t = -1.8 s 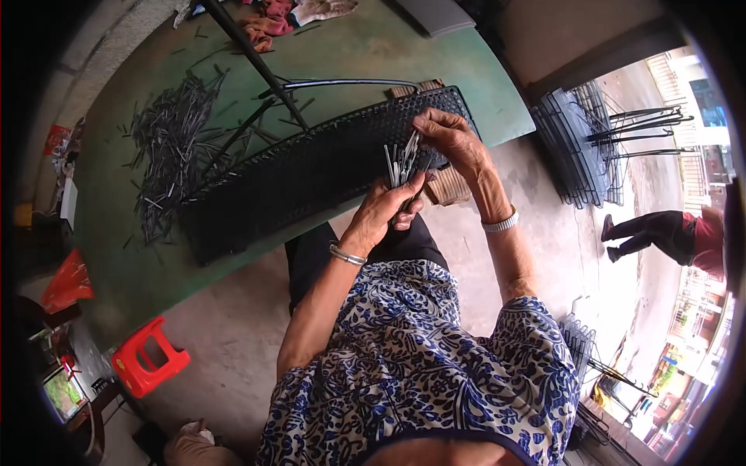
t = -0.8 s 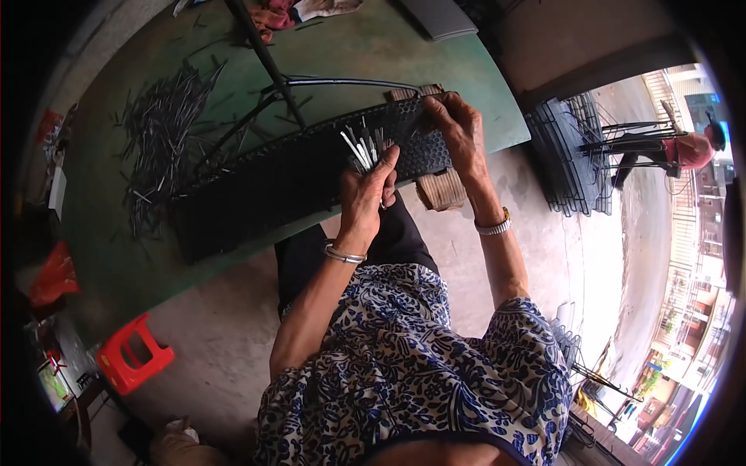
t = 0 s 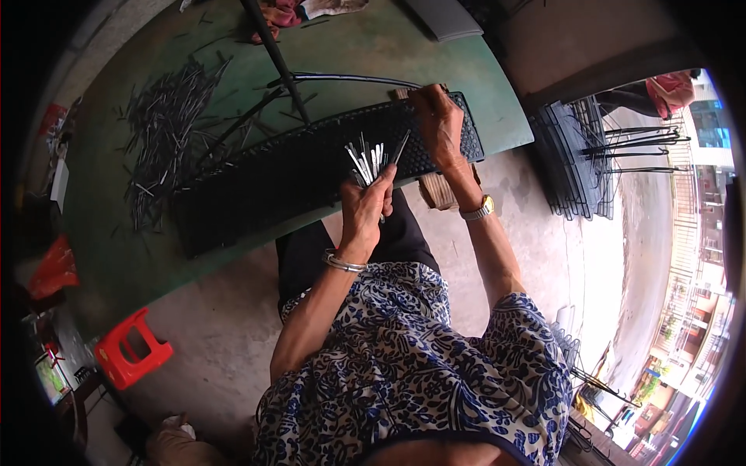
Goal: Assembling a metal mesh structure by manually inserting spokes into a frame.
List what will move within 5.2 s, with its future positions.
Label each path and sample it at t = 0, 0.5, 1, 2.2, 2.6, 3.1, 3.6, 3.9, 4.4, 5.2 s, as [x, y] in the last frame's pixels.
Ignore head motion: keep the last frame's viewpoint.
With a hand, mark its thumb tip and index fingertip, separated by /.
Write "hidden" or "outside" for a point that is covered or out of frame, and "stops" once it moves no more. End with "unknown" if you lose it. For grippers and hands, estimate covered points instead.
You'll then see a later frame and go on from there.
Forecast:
bundle of thin metal strips: [369, 169] [367, 165] [369, 166] [358, 172] [358, 170] [365, 169] [364, 170] [374, 173] [375, 180] [371, 193]
left hand: [394, 166]/[385, 186] [391, 161]/[385, 181] [394, 162]/[388, 179] [383, 169]/[377, 182] [385, 166]/[379, 179] [388, 165]/[381, 182] [390, 167]/[382, 184] [401, 171]/[394, 185] [400, 178]/[394, 192] [394, 193]/[386, 210]
right hand: [415, 97]/[420, 96] [403, 101]/[408, 98] [404, 101]/[405, 96] [404, 103]/[406, 96] [408, 120]/[411, 120] [405, 137]/[405, 141] [433, 109]/[432, 107] [430, 91]/[428, 88] [428, 92]/[427, 88] [417, 101]/[415, 94]

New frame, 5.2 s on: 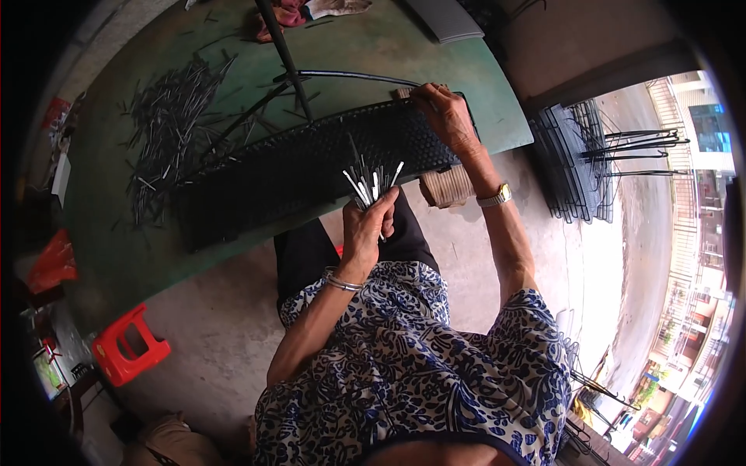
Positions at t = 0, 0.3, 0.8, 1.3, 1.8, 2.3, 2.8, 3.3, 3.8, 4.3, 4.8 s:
bundle of thin metal strips: [372, 190] [368, 194] [366, 196] [357, 197] [333, 202] [360, 179] [384, 154] [394, 153] [403, 150] [411, 156] [408, 156]
left hand: [395, 190]/[387, 207] [393, 194]/[386, 210] [391, 195]/[384, 210] [383, 196]/[378, 211] [358, 194]/[354, 207] [385, 175]/[378, 190] [408, 156]/[399, 171] [420, 152]/[413, 166] [430, 156]/[433, 164] [436, 163]/[440, 171] [432, 157]/[435, 163]
right hand: [418, 101]/[416, 94] [416, 100]/[412, 92] [416, 101]/[411, 95] [417, 97]/[416, 91] [375, 161]/[356, 144] [444, 105]/[447, 98] [422, 103]/[423, 98] [452, 101]/[452, 98] [431, 99]/[430, 94] [431, 132]/[426, 123] [455, 92]/[452, 92]

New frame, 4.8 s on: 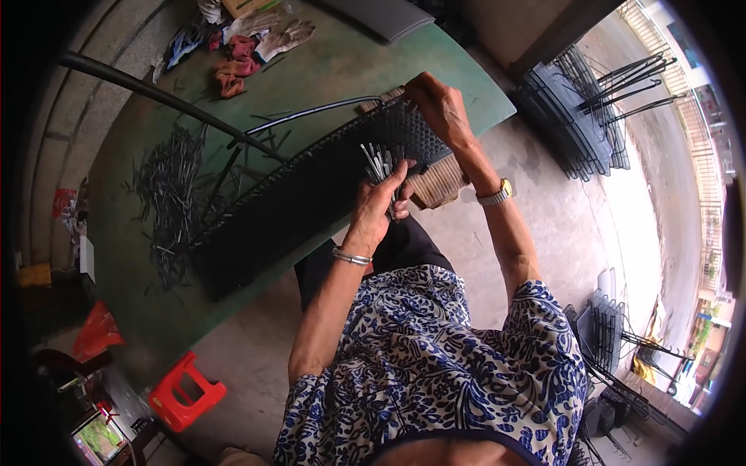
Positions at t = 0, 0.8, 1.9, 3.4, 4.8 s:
bundle of thin metal strips: [384, 168] [388, 168] [394, 172] [404, 166] [381, 128]
left hand: [405, 163]/[413, 166] [412, 168]/[417, 170] [419, 172]/[425, 178] [424, 160]/[426, 171] [404, 133]/[394, 149]
right hand: [412, 90]/[410, 90] [393, 103]/[391, 99] [416, 100]/[415, 99] [420, 91]/[419, 95] [440, 78]/[435, 84]

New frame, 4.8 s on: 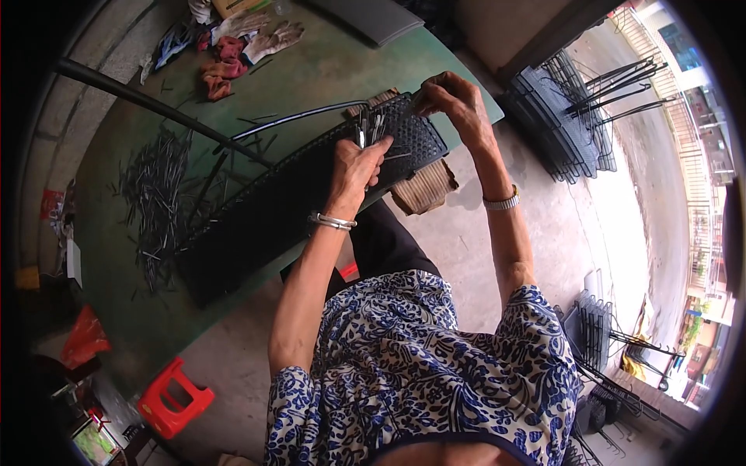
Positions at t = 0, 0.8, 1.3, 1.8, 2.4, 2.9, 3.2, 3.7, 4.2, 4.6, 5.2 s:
bundle of thin metal strips: [369, 133] [359, 189] [361, 196] [353, 197] [358, 187] [360, 183] [368, 178] [374, 190] [371, 189] [360, 182] [372, 183]
left hand: [393, 138]/[382, 153] [376, 179]/[383, 187] [377, 184]/[381, 189] [365, 182]/[378, 185] [376, 176]/[384, 179] [382, 173]/[385, 177] [391, 172]/[396, 177] [379, 167]/[389, 170] [376, 169]/[384, 167] [369, 166]/[379, 171] [396, 183]/[400, 188]
right hand: [430, 83]/[425, 88] [407, 93]/[408, 89] [406, 95]/[404, 92] [405, 98]/[403, 94] [403, 98]/[401, 93] [400, 102]/[401, 92] [394, 162]/[395, 159] [434, 90]/[434, 88] [414, 96]/[417, 93] [410, 96]/[412, 92] [395, 119]/[376, 117]

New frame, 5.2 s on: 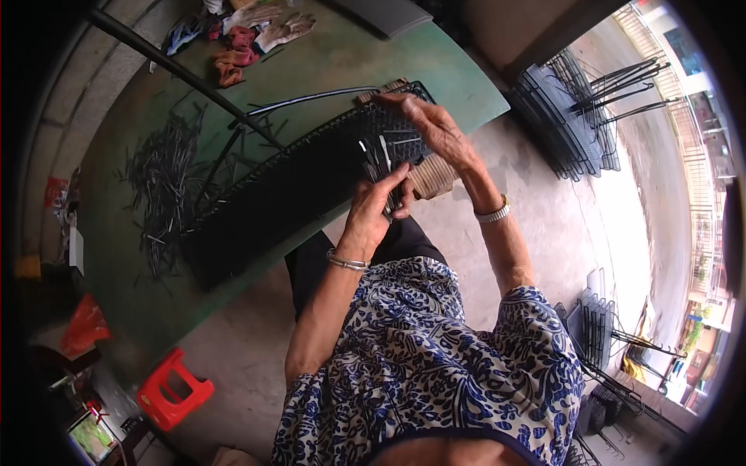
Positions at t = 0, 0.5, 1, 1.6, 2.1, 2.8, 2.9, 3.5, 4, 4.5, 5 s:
bundle of thin metal strips: [381, 165] [388, 195] [385, 178] [382, 179] [370, 177] [367, 176] [364, 173] [378, 176] [384, 171] stops
left hand: [405, 166]/[409, 172] [411, 193]/[408, 198] [411, 183]/[408, 190] [402, 176]/[408, 175] [383, 168]/[393, 173] [386, 163]/[390, 168] [387, 159]/[388, 166] [402, 163]/[401, 169] [407, 167]/[403, 179] [400, 163]/[409, 168] [400, 164]/[409, 164]
right hand: [405, 103]/[386, 103] [379, 159]/[364, 165] [394, 146]/[391, 155] [447, 80]/[452, 79] [422, 83]/[425, 82] [411, 146]/[418, 139] [406, 152]/[414, 150] [406, 174]/[412, 175] [418, 158]/[415, 161] [444, 92]/[446, 88] [424, 92]/[426, 87]

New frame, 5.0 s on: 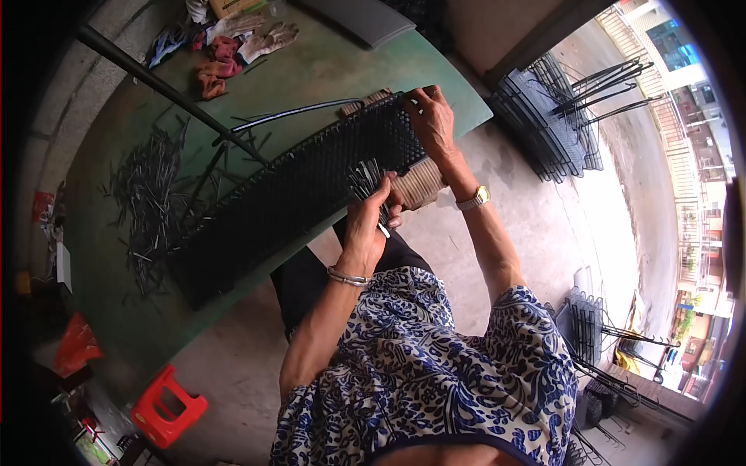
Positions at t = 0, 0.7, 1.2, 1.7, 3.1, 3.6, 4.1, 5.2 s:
right hand: [408, 102]/[409, 97] [423, 132]/[421, 130] [416, 100]/[416, 99] [398, 169]/[397, 164] [417, 99]/[419, 98] [412, 104]/[415, 103] [400, 168]/[391, 161] [409, 139]/[407, 140]

